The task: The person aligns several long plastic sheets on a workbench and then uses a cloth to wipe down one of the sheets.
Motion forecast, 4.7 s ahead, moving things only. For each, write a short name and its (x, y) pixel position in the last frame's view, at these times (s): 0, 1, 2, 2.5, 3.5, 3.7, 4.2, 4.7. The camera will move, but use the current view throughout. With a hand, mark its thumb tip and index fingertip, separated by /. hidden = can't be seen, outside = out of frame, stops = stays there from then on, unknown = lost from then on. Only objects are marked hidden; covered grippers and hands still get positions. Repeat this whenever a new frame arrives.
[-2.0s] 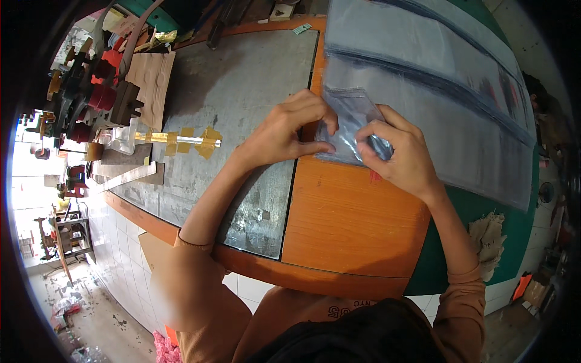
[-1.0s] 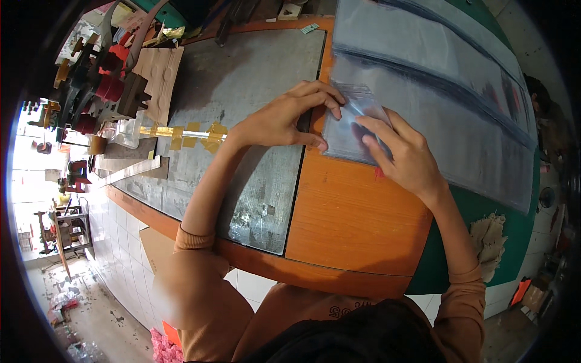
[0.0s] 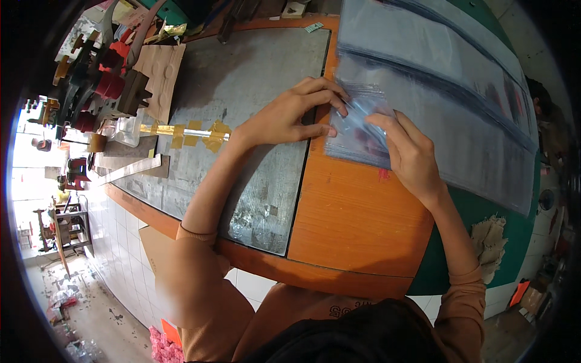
left hand: (333, 141)/(341, 114) (341, 135)/(341, 118) (330, 144)/(335, 106) (339, 139)/(335, 112) (343, 151)/(347, 119) (352, 140)/(350, 115) (339, 148)/(341, 126) (336, 140)/(335, 117)
right hand: (381, 136)/(370, 116) (365, 146)/(367, 122) (374, 136)/(364, 118) (377, 136)/(362, 115) (372, 143)/(365, 116) (375, 143)/(365, 116) (369, 151)/(368, 133) (373, 139)/(369, 129)

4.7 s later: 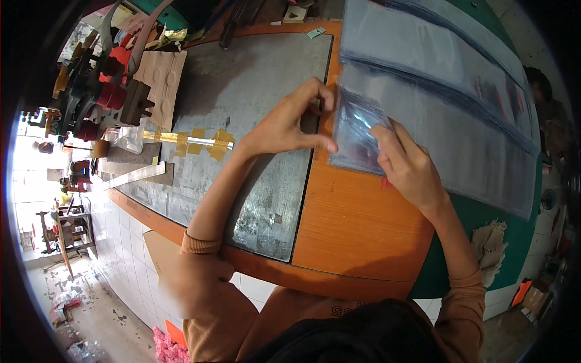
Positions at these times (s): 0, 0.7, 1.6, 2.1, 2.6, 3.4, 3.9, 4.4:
left hand: (339, 149)/(337, 125) (338, 165)/(348, 130) (341, 148)/(344, 130) (337, 158)/(341, 131) (344, 149)/(346, 133) (344, 153)/(344, 142) (336, 163)/(342, 138) (338, 157)/(341, 142)
right hand: (375, 147)/(371, 138) (376, 150)/(372, 132) (378, 152)/(372, 136) (377, 148)/(367, 134) (370, 160)/(373, 138) (362, 171)/(370, 142) (380, 150)/(366, 136) (360, 167)/(369, 145)

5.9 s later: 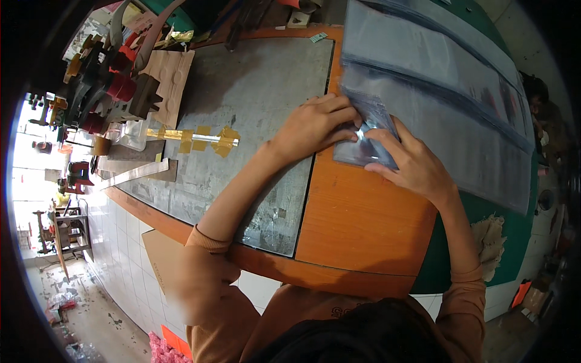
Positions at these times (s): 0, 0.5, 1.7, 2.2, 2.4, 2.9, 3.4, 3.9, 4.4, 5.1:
left hand: (354, 141)/(354, 123) (337, 155)/(340, 132) (343, 149)/(341, 133) (339, 167)/(344, 139) (338, 160)/(345, 140) (348, 151)/(352, 142) (344, 158)/(351, 145) (348, 152)/(352, 143) (353, 147)/(352, 131) (335, 160)/(326, 140)
right hand: (370, 168)/(372, 135) (374, 153)/(369, 133) (377, 151)/(371, 133) (379, 143)/(364, 130) (372, 150)/(371, 133) (374, 160)/(375, 136) (380, 149)/(378, 133) (380, 145)/(383, 125) (374, 154)/(381, 130) (377, 150)/(379, 129)

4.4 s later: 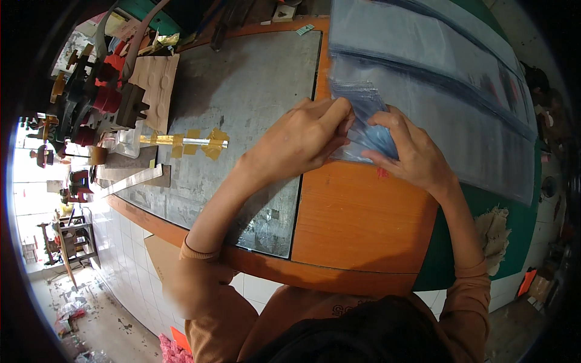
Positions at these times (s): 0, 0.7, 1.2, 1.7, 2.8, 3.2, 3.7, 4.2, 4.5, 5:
thick stack of long clear plastic sheets: (437, 129) (437, 128) (437, 129) (436, 128) (436, 130) (436, 130) (447, 131) (476, 121) (509, 102) (480, 40)
left hand: (346, 142)/(343, 125) (328, 155)/(318, 135) (329, 147)/(328, 136) (336, 156)/(335, 137) (334, 153)/(339, 139) (344, 147)/(339, 140) (322, 123)/(313, 104) (430, 74)/(438, 49) (486, 34)/(492, 6) outside
right hand: (369, 148)/(374, 122) (372, 143)/(372, 121) (370, 146)/(363, 131) (374, 141)/(359, 124) (371, 143)/(367, 135) (371, 149)/(369, 138) (378, 127)/(375, 113) (450, 154)/(495, 126) (500, 182)/(512, 163) (551, 99)/(539, 79)

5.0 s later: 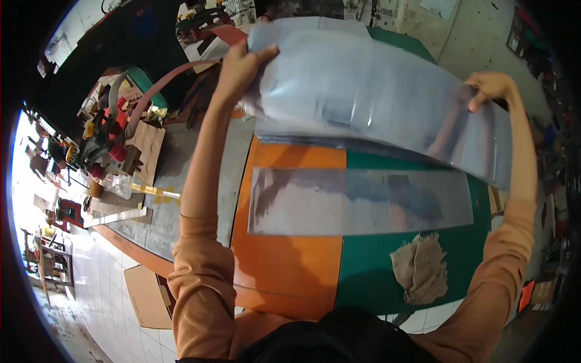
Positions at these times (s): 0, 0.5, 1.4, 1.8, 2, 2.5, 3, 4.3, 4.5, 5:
thick stack of long clear plastic sheets: (381, 93) (352, 119) (357, 114) stops
thin stack of long clear plastic sheets: (361, 201) (361, 201) (356, 199) (354, 200) stops
left hand: (270, 51)/(257, 52) (270, 94)/(261, 97) (268, 231)/(267, 219) (267, 229)/(260, 220) (268, 220)/(262, 208) (262, 225)/(261, 214) (263, 237)/(263, 228) (259, 228)/(262, 216) (258, 236)/(270, 230) (258, 229)/(265, 222)
right hand: (470, 112)/(459, 100) (424, 112)/(419, 107) (299, 240)/(298, 223) (292, 233)/(292, 224) (295, 226)/(291, 220) (298, 220)/(284, 207) (293, 229)/(286, 216) (296, 224)/(287, 213) (298, 226)/(289, 214) (296, 230)/(293, 218)

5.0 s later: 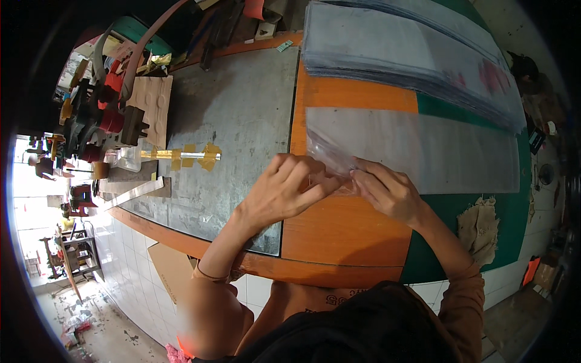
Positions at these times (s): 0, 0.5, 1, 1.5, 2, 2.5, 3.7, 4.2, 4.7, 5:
thin stack of long clear plastic sheets: (418, 152) (418, 153) (423, 155) (430, 157) (424, 153) (419, 127) (410, 8) (415, 12) stops
single long clear plastic sheet: hidden hidden hidden hidden hidden hidden hidden (411, 6) (445, 2) (422, 189)
left hand: (317, 187)/(329, 179) (317, 195)/(325, 171) (293, 157)/(282, 115) (319, 162)/(344, 135) (309, 185)/(344, 148) (311, 80)/(310, 75) outside outside outside (285, 179)/(277, 148)
right hand: (359, 185)/(358, 171) (357, 185)/(348, 168) (345, 184)/(332, 163) (375, 195)/(361, 159) (401, 177)/(387, 157) (464, 167)/(464, 152) (433, 31)/(431, 18) (440, 25)/(435, 17) (528, 50)/(521, 35) (454, 231)/(457, 216)

